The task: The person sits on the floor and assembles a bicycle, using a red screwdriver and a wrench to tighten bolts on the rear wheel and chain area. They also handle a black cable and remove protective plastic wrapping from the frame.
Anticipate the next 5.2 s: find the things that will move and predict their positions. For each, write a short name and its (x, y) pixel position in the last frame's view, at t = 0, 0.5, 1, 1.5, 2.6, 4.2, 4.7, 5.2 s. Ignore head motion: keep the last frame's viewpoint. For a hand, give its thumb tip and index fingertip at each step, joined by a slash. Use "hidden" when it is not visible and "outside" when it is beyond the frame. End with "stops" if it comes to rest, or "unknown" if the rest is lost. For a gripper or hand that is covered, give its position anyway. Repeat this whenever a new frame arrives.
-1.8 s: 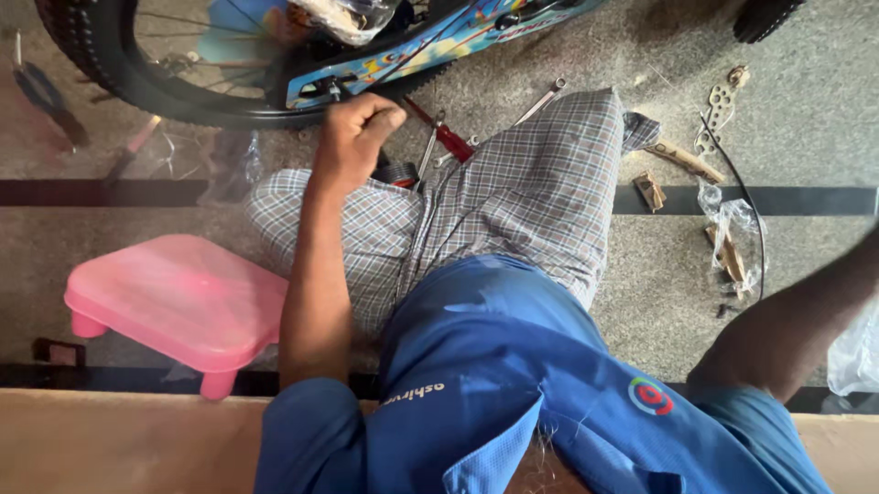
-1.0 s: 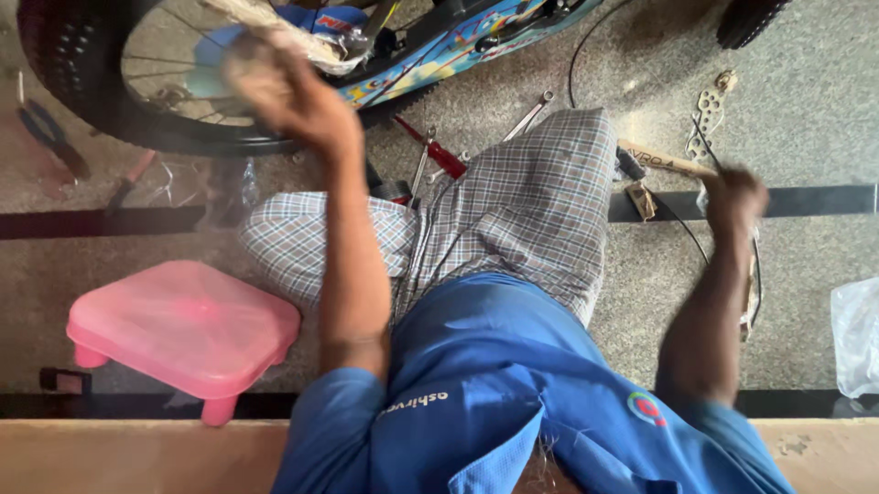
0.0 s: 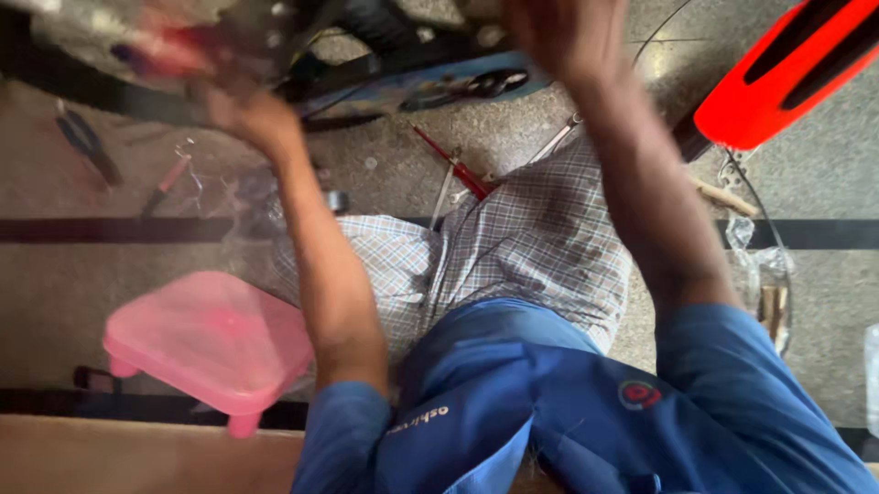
bicycle with red mudguard: (453, 41) (441, 55) (418, 30) (418, 30) (418, 30) hidden outside outside
black cable with inner wire: (760, 213) (760, 213) (709, 260) (703, 250) (813, 256) (838, 141) (834, 110) (834, 113)
left hand: (226, 61)/(218, 59) (217, 81)/(189, 76) (321, 137)/(284, 125) (513, 178)/(508, 171) (586, 150)/(585, 143) unknown
right hand: (508, 37)/(521, 50) (592, 74)/(603, 56) (588, 91)/(614, 73) (575, 88)/(584, 86) (705, 163)/(706, 156) outside outside outside

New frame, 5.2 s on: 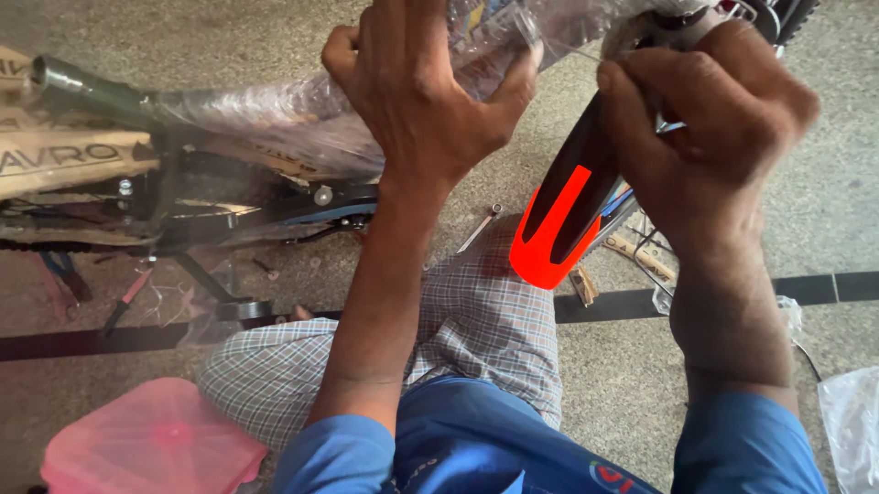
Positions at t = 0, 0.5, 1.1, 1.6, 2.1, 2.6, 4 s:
black cable with inner wire: (643, 247) (625, 252) (618, 245) (624, 241) (608, 253) (602, 240) (625, 259)
left hand: (526, 50)/outside (540, 40)/outside (516, 43)/outside (497, 63)/outside (506, 62)/outside (506, 58)/outside (539, 39)/outside
right hand: (618, 93)/(626, 82) (600, 77)/(607, 75) (598, 69)/(600, 67) (589, 38)/(587, 30) (617, 26)/(624, 37) (574, 43)/(572, 43) (630, 44)/(637, 49)

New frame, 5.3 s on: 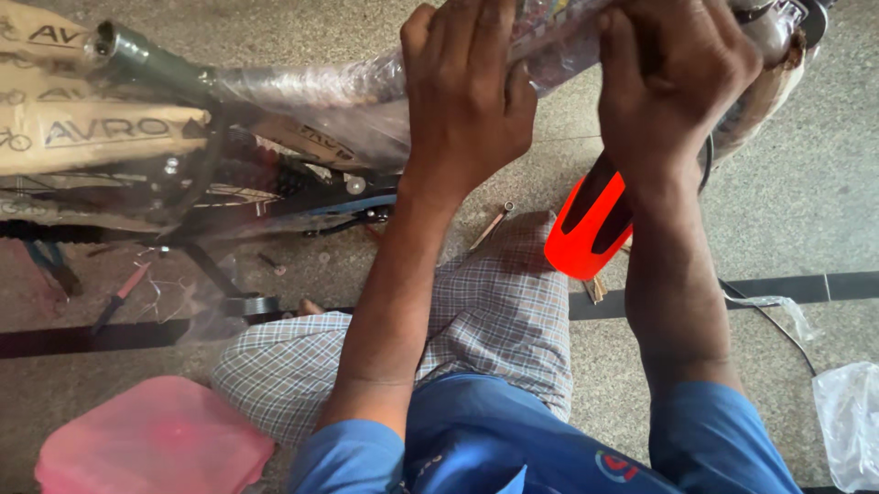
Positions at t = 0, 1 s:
bicycle with red mudguard: (354, 130) (326, 117)
black cable with inner wire: (721, 281) (614, 259)
left hand: (514, 66)/outside (392, 129)/(377, 117)
right hand: (629, 29)/(623, 18) (660, 24)/(652, 42)

